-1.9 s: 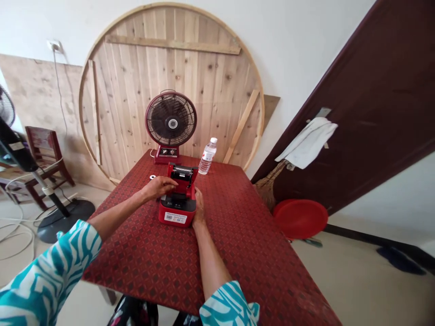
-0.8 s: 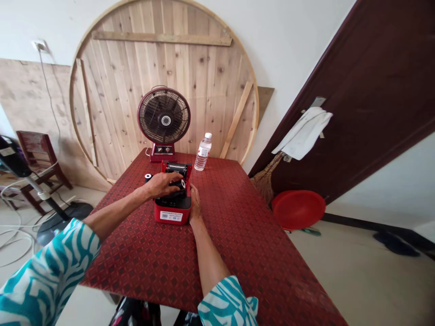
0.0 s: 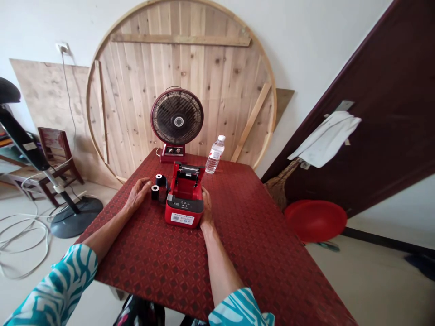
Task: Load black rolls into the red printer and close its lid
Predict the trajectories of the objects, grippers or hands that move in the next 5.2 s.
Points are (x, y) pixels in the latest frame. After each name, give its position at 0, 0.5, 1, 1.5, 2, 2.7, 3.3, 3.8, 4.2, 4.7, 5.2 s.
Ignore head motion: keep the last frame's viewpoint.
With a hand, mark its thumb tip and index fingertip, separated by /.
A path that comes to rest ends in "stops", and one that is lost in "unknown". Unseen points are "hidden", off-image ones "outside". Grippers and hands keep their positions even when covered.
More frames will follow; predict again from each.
black roll with white core: (159, 180) (160, 180) (158, 168) (186, 189) (186, 191) stops
left hand: (153, 184)/(151, 180) (162, 183)/(159, 179) (156, 170)/(160, 167) (181, 191)/(187, 190) (186, 192)/(190, 193) (180, 208)/(181, 198) (181, 209)/(181, 199) (179, 210)/(175, 190) (177, 208)/(175, 191) (162, 195)/(164, 187) (171, 193)/(168, 187)
right hand: (204, 192)/(200, 187) (204, 193)/(200, 187) (204, 192)/(200, 186) (204, 191)/(199, 186) (204, 192)/(199, 186) (203, 194)/(199, 187) (209, 175)/(201, 175) (208, 193)/(200, 192) (207, 195)/(201, 191) stops

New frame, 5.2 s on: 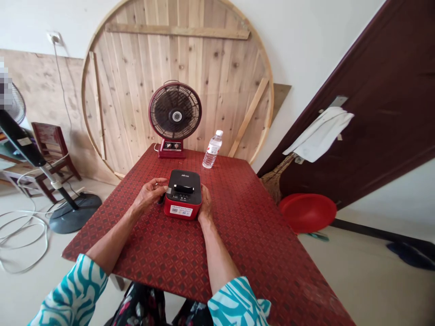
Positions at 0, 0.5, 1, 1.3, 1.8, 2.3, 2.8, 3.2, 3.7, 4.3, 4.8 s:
black roll with white core: (185, 187) (185, 187) (185, 187) (185, 187) (185, 187) (185, 187) (184, 185) (184, 185) (186, 181) (158, 172) (159, 170)
left hand: (170, 186)/(167, 181) (171, 189)/(168, 184) (172, 190)/(168, 185) (171, 188)/(168, 183) (185, 183)/(185, 183) (185, 178)/(186, 180) (177, 187)/(186, 189) (181, 191)/(186, 188) (185, 184)/(190, 177) (158, 172)/(158, 167) (154, 171)/(151, 165)

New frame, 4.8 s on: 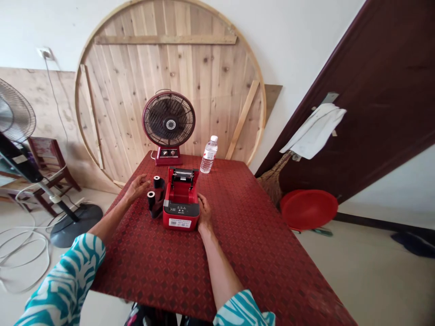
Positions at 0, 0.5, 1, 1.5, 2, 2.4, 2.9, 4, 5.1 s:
black roll with white core: (151, 200) (150, 200) (153, 192) (183, 193) (179, 195) stops
left hand: (151, 182)/(148, 175) (147, 202)/(153, 191) (153, 197)/(156, 190) (179, 198)/(186, 194) (177, 199)/(183, 201) (173, 194)/(177, 191) (172, 206)/(176, 201) (174, 212)/(168, 188) (165, 197)/(165, 186)

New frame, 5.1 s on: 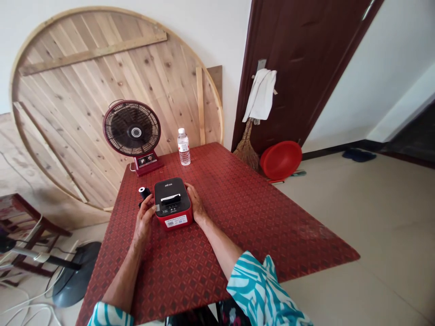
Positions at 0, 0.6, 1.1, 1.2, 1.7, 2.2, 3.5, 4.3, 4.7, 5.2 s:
black roll with white core: (171, 199) (171, 199) (171, 199) (171, 199) (171, 199) (170, 198) (134, 205) (142, 210) stops
black roll with white core: (143, 193) (143, 193) (143, 193) (143, 193) (143, 193) (143, 193) (143, 193) (144, 192) (132, 188) (169, 193)
left hand: (155, 206)/(152, 196) (156, 207)/(154, 195) (157, 206)/(156, 196) (157, 206)/(156, 195) (155, 206)/(154, 196) (174, 195)/(176, 191) (138, 206)/(132, 200) (147, 195)/(143, 190) (135, 190)/(134, 183) (170, 197)/(173, 192)

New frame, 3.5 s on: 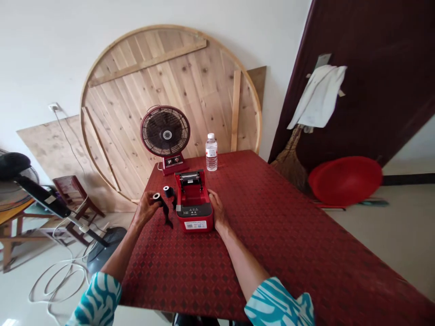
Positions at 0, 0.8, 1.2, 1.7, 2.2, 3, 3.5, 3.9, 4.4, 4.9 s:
black roll with white core: (158, 200) (164, 206) stops
black roll with white core: (168, 192) (167, 190) (158, 185) (191, 195) (193, 198) stops
left hand: (161, 202)/(157, 195) (170, 193)/(167, 187) (160, 186)/(160, 180) (192, 199)/(195, 195) (193, 194)/(196, 193) (187, 214)/(189, 206) (188, 216)/(179, 196) (187, 216)/(181, 202) (172, 203)/(175, 198) (177, 205)/(174, 197)

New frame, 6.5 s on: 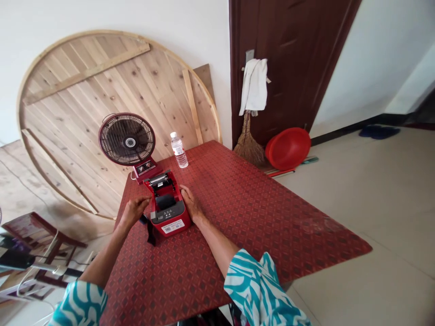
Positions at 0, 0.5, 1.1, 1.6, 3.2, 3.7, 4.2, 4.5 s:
black roll with white core: (165, 201) (164, 200) (165, 201) (161, 198) (135, 208) (138, 206) (142, 204) (143, 207)
left hand: (151, 201)/(152, 199) (160, 202)/(169, 200) (163, 204)/(172, 197) (160, 203)/(161, 194) (131, 220)/(131, 220) unknown

